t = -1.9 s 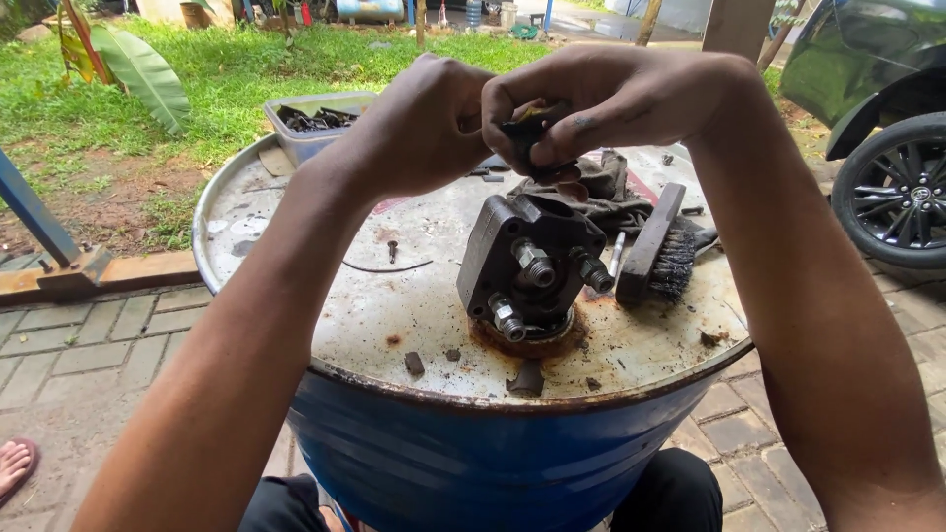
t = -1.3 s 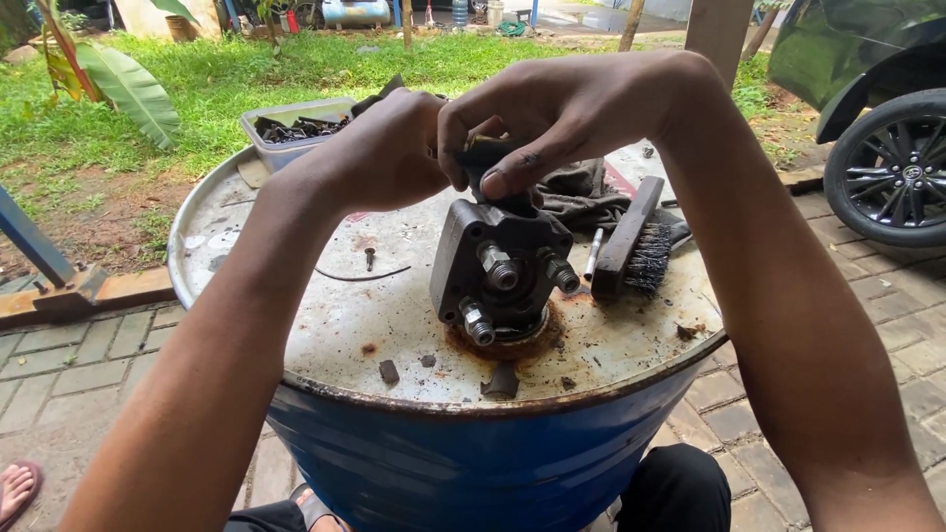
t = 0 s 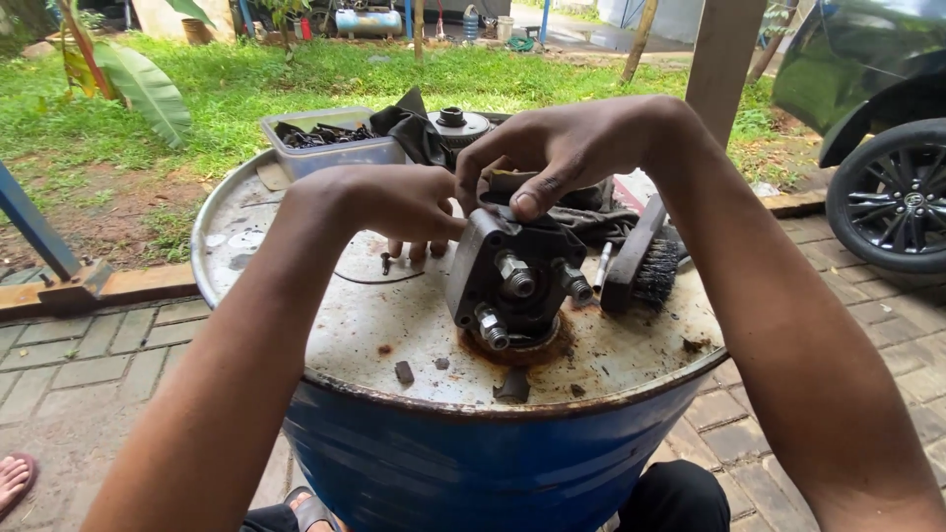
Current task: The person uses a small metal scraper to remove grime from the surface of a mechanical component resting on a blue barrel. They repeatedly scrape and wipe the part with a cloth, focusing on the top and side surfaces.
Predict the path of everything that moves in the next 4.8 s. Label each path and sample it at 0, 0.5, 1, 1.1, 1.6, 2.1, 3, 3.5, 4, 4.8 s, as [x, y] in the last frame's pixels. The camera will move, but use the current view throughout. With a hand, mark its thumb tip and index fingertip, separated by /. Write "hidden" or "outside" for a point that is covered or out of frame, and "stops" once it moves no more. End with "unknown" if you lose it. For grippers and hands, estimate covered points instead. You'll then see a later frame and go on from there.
left hand: [476, 234]/[466, 242] [469, 241]/[475, 231] [468, 240]/[471, 232] [461, 241]/[478, 224] [458, 242]/[465, 244] [451, 236]/[463, 241] [460, 239]/[465, 247] [465, 237]/[472, 240] stops
right hand: [517, 215]/[465, 217] [526, 222]/[439, 205] [526, 222]/[431, 207] [513, 228]/[423, 216] [512, 233]/[428, 237] [521, 231]/[427, 215] [524, 236]/[421, 222] [527, 244]/[416, 229] [523, 244]/[421, 222] [523, 238]/[427, 220]

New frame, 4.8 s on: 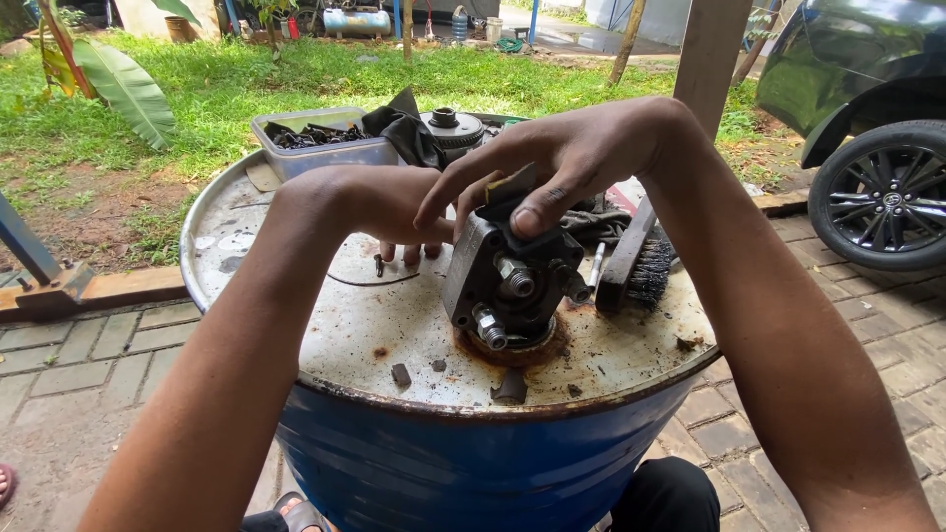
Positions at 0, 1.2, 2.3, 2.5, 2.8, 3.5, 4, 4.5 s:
dark folded sandpaper piece: [508, 195] [492, 190] [509, 202] [509, 202] [507, 203] [501, 200] [495, 197] [489, 198]
right hand: [519, 234]/[422, 218] [495, 217]/[424, 224] [526, 241]/[418, 231] [524, 238]/[421, 232] [524, 236]/[421, 222] [514, 234]/[426, 233] [506, 231]/[423, 227] [503, 230]/[425, 234]

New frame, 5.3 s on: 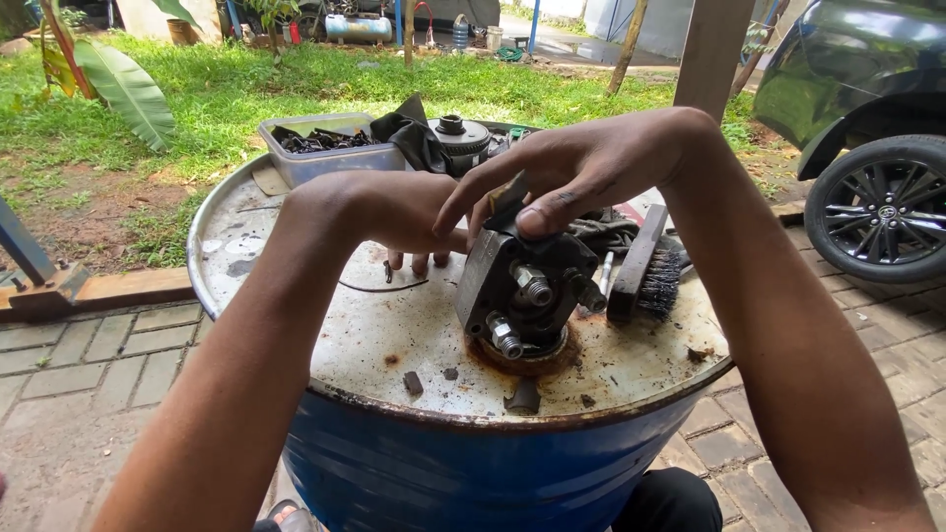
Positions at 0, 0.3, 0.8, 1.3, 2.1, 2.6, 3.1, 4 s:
dark folded sandpaper piece: [506, 204] [528, 210] [510, 191] [515, 194] [528, 192] [525, 194] [532, 192] [523, 196]
metal hydraulic pump with fittings: [526, 285] [528, 285] [526, 284] [540, 283] [550, 277] [538, 280] stops
left hand: [475, 248]/[475, 252] [461, 238]/[461, 248] [475, 213]/[468, 221] [510, 155]/[489, 168] [549, 144]/[580, 102] [580, 106]/[613, 127] [582, 110]/[605, 120] [569, 109]/[578, 130]
right hand: [526, 230]/[438, 231] [546, 245]/[438, 230] [517, 216]/[446, 228] [532, 224]/[453, 231] [549, 225]/[469, 225] [547, 217]/[470, 221] [556, 212]/[476, 227] [547, 215]/[475, 230]

